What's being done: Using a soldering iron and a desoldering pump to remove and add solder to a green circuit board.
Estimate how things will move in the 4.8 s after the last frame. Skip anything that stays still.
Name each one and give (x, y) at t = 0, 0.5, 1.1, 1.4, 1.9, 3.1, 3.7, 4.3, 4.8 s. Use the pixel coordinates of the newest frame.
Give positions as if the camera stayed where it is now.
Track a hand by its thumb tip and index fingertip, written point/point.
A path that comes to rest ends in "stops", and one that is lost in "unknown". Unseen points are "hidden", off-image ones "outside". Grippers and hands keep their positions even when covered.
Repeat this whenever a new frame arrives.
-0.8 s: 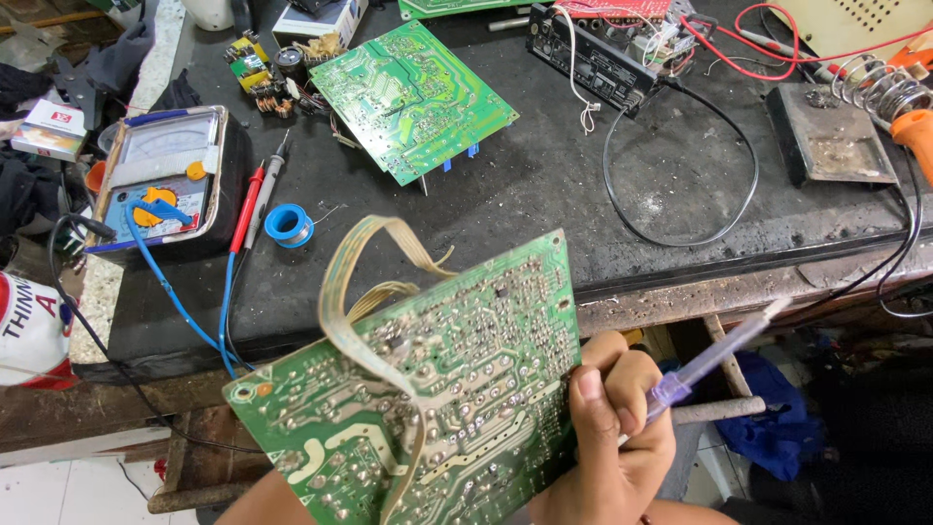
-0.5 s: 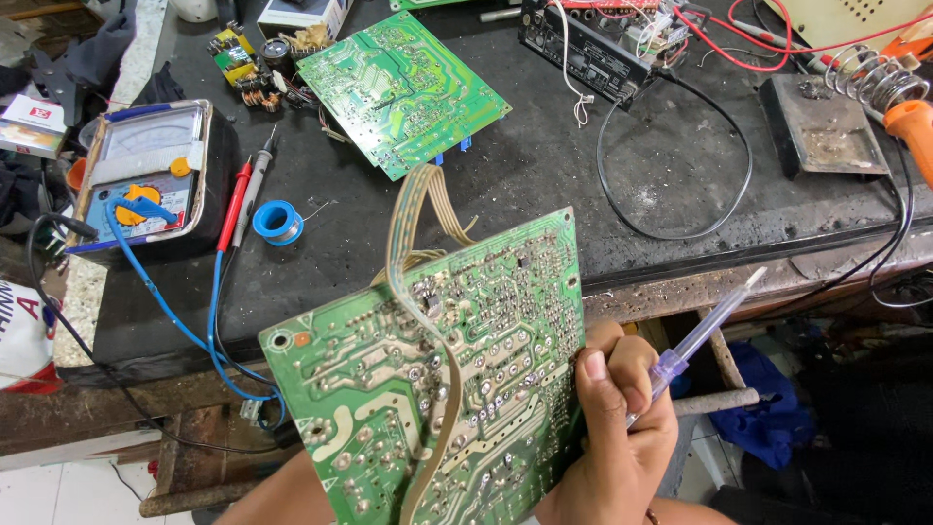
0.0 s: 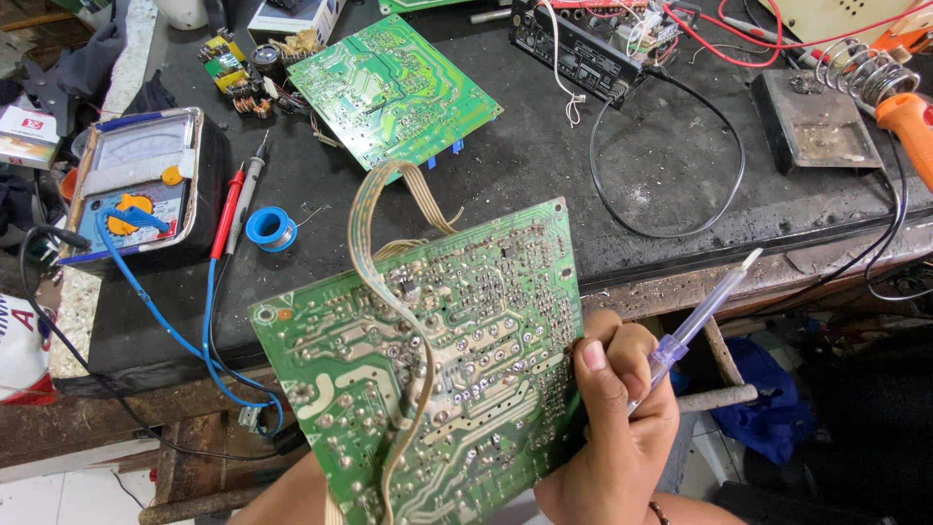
green circuit board with ribbon cable: (434, 367) (424, 371) (505, 362) (492, 347) (518, 389) (584, 411) (548, 394) (457, 349) (462, 380)
purple tester screwdriver: (685, 335) (646, 315) (690, 305) (700, 347) (612, 322) (682, 418) (649, 408) (484, 387) (508, 401)
red and black desoldering pump: hidden hidden (386, 409) (376, 421) (363, 460) (207, 186) (229, 182) (249, 178) (249, 178)
left hand: (371, 349)/(393, 334) (344, 369)/(379, 370) (504, 420)/(466, 321) (485, 397)/(452, 327) (485, 477)/(466, 406) (334, 124)/(304, 85) (339, 194)/(300, 140) (457, 405)/(457, 388) (391, 440)/(428, 398)
right hand: (589, 361)/(627, 404) (608, 361)/(601, 367) (670, 425)/(659, 379) (575, 437)/(646, 410) (536, 363)/(526, 347) (589, 440)/(582, 351) outside/(601, 407) outside/(516, 371) outside/(517, 407)

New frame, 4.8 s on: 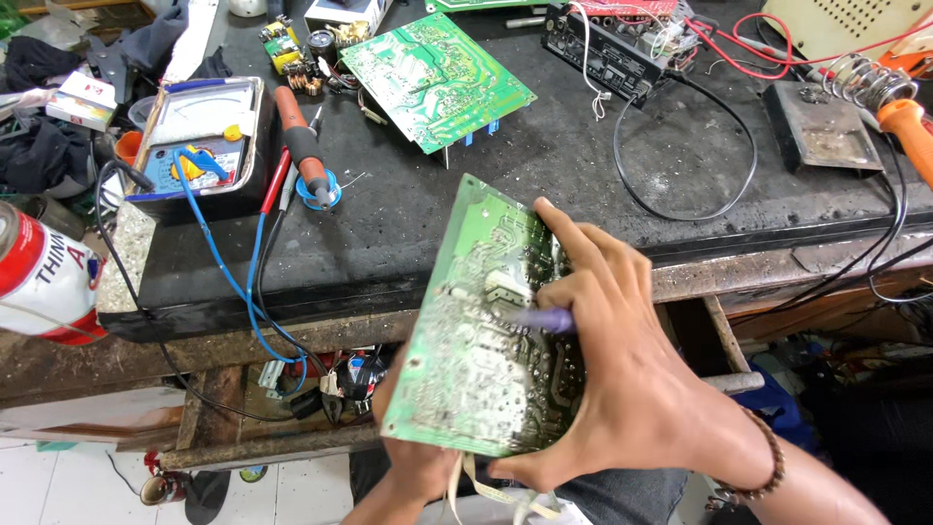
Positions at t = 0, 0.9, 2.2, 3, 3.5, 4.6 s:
green circuit board with ribbon cable: (488, 321) (492, 383) (475, 397) (476, 386) (407, 265) (408, 246)
purple tester screwdriver: (536, 316) (529, 342) (563, 189) (558, 193) stops
orange soldering iron: (898, 120) (898, 120) (898, 120) (898, 120) (898, 120) (567, 87)
left hand: (418, 381)/(452, 349) (457, 343)/(479, 309) (346, 385)/(365, 371) (351, 389)/(383, 356) (391, 283)/(353, 243) (388, 275)/(389, 217)
right hand: (497, 490)/(543, 328) outside/(539, 371) (582, 198)/(568, 179) (575, 199)/(566, 184) (844, 196)/(847, 192) (598, 68)/(584, 91)

